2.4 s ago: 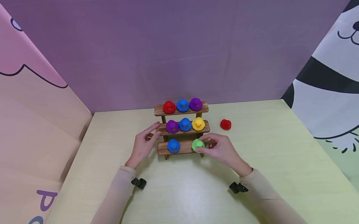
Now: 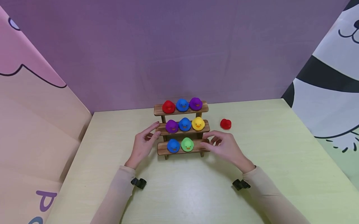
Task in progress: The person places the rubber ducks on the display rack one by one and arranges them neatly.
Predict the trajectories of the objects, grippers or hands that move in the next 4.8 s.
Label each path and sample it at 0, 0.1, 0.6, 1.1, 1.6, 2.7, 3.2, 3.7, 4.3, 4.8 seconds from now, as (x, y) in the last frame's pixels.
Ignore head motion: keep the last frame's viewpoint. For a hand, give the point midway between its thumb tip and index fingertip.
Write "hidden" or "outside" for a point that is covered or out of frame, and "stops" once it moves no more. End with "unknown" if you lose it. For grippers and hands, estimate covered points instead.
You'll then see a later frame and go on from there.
red rubber duck: (225, 124) (225, 124) (225, 124) (225, 124) (225, 124) (225, 124) (226, 125) (224, 128) (219, 133) (211, 140)
right hand: (208, 140) (211, 140) (225, 130) (237, 121) (233, 122) (233, 122) (232, 122) (230, 125) (225, 131) (217, 138)

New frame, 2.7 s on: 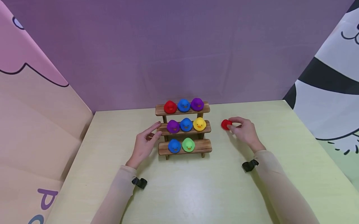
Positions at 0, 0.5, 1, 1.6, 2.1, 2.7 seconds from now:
red rubber duck: (227, 124) (227, 126) (226, 129) (220, 134) (213, 141) (204, 144)
right hand: (234, 122) (233, 123) (232, 126) (226, 132) (218, 138) (209, 141)

